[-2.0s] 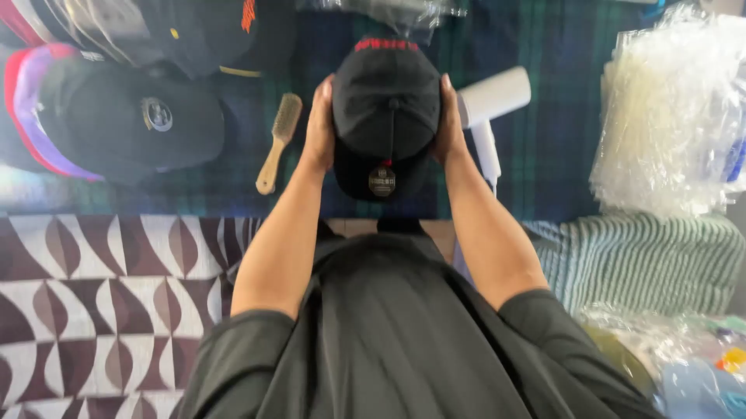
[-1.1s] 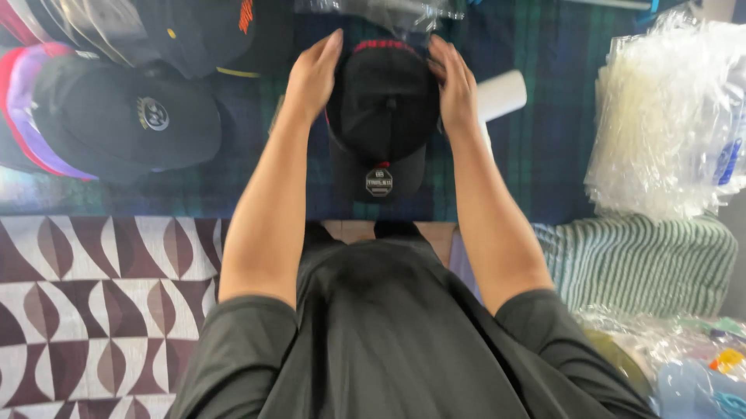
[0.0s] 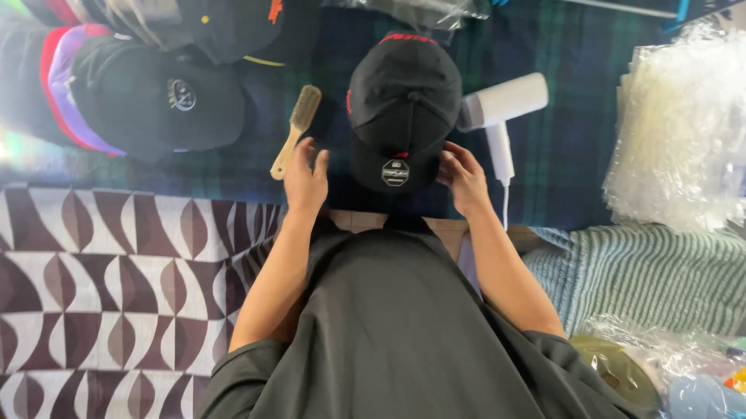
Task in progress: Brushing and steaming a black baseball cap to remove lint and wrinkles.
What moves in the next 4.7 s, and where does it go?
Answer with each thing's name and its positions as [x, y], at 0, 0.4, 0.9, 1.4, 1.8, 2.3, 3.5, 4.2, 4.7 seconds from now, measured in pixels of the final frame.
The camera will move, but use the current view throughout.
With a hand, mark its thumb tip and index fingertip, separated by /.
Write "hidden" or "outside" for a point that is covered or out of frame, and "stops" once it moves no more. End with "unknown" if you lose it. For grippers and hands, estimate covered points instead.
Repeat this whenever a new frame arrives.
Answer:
wooden bristle brush: [297, 128] [286, 117] [409, 94] [327, 127] [315, 137] [336, 139] [323, 75] [324, 92] [321, 117]
left hand: [324, 152]/[309, 139] [296, 142]/[289, 130] [403, 112]/[392, 94] [342, 146]/[342, 137] [330, 156]/[330, 147] [350, 158]/[341, 142] [318, 79]/[308, 89] [325, 112]/[322, 112] [333, 130]/[325, 139]
right hand: [444, 153]/[445, 144] [425, 188]/[423, 182] [462, 153]/[464, 145] [456, 125]/[465, 113] [452, 122]/[463, 109] [446, 125]/[460, 111] [442, 124]/[455, 102] [443, 122]/[461, 100] [445, 127]/[463, 105]

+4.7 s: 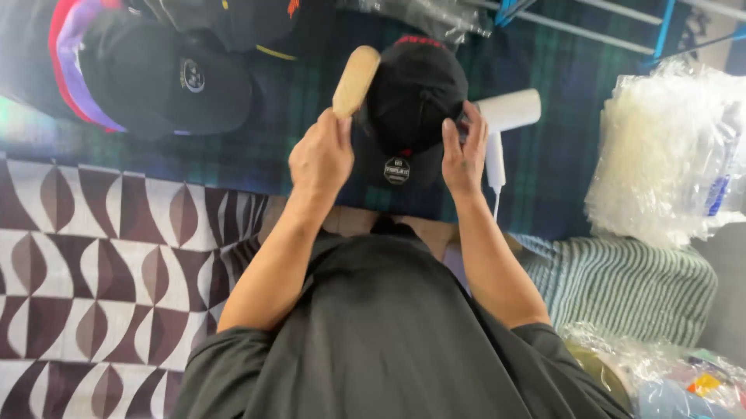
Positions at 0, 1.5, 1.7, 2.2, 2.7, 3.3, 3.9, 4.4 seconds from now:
wooden bristle brush: [352, 91] [354, 68] [342, 88] [347, 88] [364, 121] [360, 50] [424, 124] [479, 101]
left hand: [345, 119]/[335, 128] [341, 94]/[347, 102] [331, 101]/[335, 114] [342, 112]/[345, 121] [357, 152]/[356, 148] [345, 95]/[342, 97] [399, 183]/[404, 160] [380, 93]/[378, 62]
right hand: [449, 124]/[466, 105] [448, 121]/[465, 101] [446, 120]/[465, 101] [447, 119]/[465, 101] [447, 119]/[465, 101] [448, 120]/[465, 103] [416, 156]/[409, 149] [482, 127]/[483, 120]

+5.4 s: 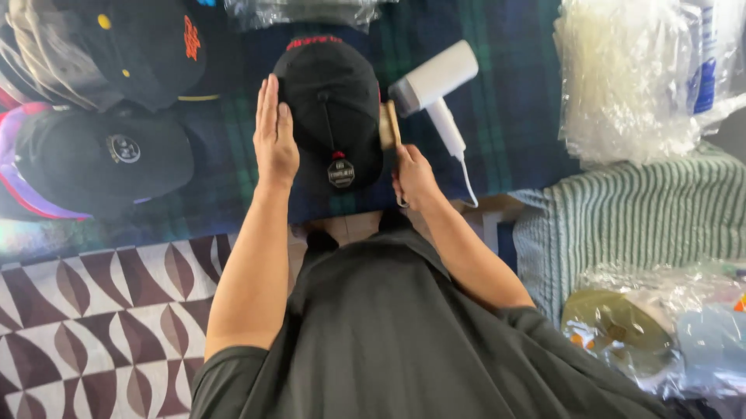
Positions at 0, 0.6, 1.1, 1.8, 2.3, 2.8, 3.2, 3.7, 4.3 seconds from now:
wooden bristle brush: [393, 135] [402, 89] [390, 113] [396, 119] [391, 83] [387, 102] [409, 130] [381, 181] [434, 168]
right hand: [402, 145]/[392, 150] [416, 102]/[409, 116] [407, 133]/[406, 121] [402, 145]/[409, 129] [405, 107]/[403, 97] [395, 131]/[408, 113] [410, 154]/[413, 144] [400, 199]/[401, 186] [440, 190]/[451, 196]

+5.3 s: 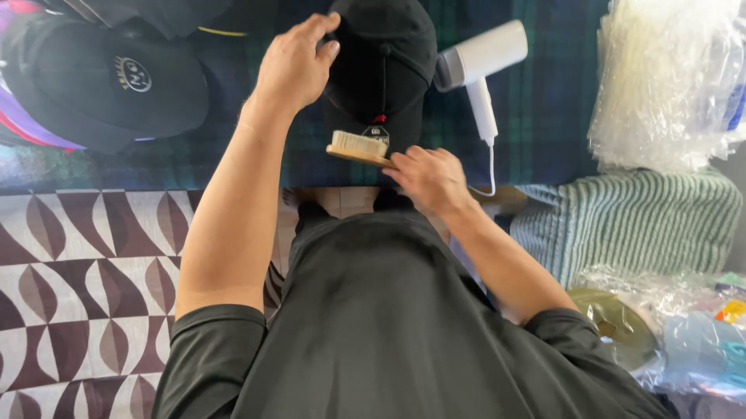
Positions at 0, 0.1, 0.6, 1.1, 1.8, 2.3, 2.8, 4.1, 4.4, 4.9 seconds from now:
wooden bristle brush: [367, 152] [358, 125] [372, 123] [373, 159] [433, 117] [384, 157] [456, 120] [342, 130] [417, 154] [419, 139]
left hand: [331, 44]/[335, 17] [321, 42]/[335, 21] [311, 44]/[326, 22] [327, 38]/[337, 13] [324, 35]/[333, 9] [329, 40]/[340, 13] [321, 40]/[327, 11] [276, 147]/[333, 139] [278, 148]/[329, 142] [290, 141]/[328, 143]
right hand: [386, 169]/[403, 169] [379, 141]/[398, 144] [390, 154]/[397, 140] [393, 183]/[394, 172] [437, 146]/[436, 152] [406, 168]/[407, 155] [466, 138]/[475, 155] [356, 149]/[374, 146] [427, 174]/[441, 180] [432, 157]/[441, 158]

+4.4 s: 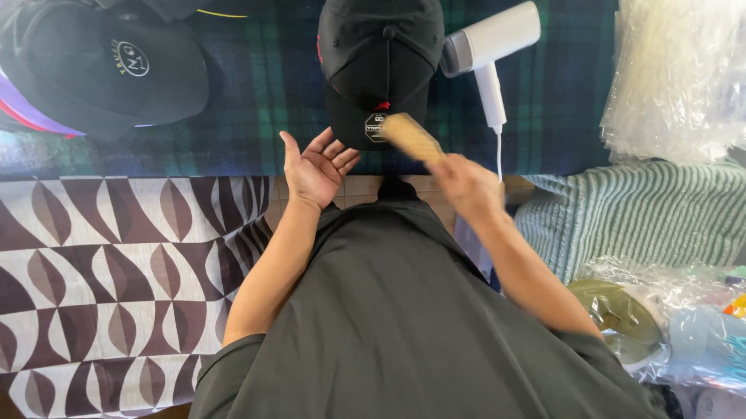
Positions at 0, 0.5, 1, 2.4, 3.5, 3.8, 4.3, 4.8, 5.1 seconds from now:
wooden bristle brush: [421, 144] [424, 129] [474, 107] [428, 133] [483, 89] [426, 87] [460, 71] [447, 71] [448, 93]
left hand: [279, 137]/[331, 131] [291, 129]/[330, 132] [332, 132]/[334, 127] [298, 135]/[327, 133] [333, 136]/[333, 129] [333, 134]/[335, 127] [330, 127]/[322, 119] [343, 58]/[330, 18] [344, 58]/[328, 17]
right hand: [431, 165]/[445, 171] [436, 147]/[446, 148] [481, 130]/[491, 132] [435, 153]/[453, 158] [496, 111]/[509, 110] [450, 100]/[459, 101] [463, 116]/[464, 103] [456, 104]/[441, 109] [455, 115]/[442, 136]

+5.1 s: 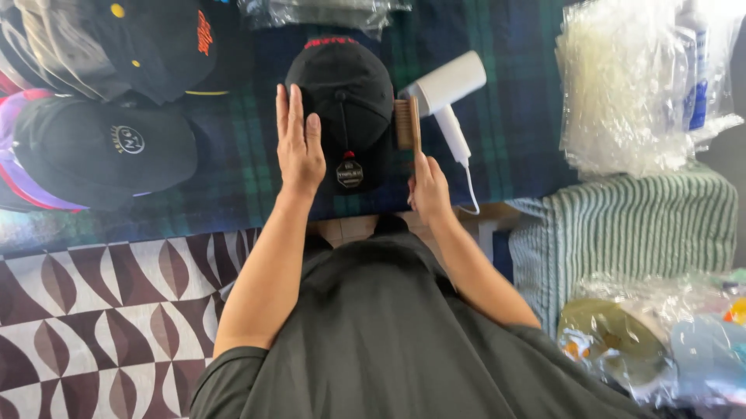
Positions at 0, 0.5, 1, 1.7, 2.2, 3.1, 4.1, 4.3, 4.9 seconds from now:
wooden bristle brush: [411, 135] [406, 107] [400, 79] [359, 99] [405, 98] [269, 59] [270, 121] [302, 98] [279, 145]
left hand: [311, 117]/[294, 87] [313, 119]/[295, 90] [314, 121]/[298, 93] [316, 120]/[298, 90] [312, 117]/[294, 86] [263, 80]/[238, 54] [264, 132]/[261, 121] [294, 129]/[286, 97] [279, 161]/[270, 144]
right hand: [420, 153]/[412, 173] [422, 136]/[419, 128] [416, 101]/[407, 102] [375, 129]/[381, 107] [418, 114]/[410, 120] [382, 156]/[386, 146] [392, 133]/[395, 128] [388, 125]/[395, 122] [382, 132]/[395, 128]

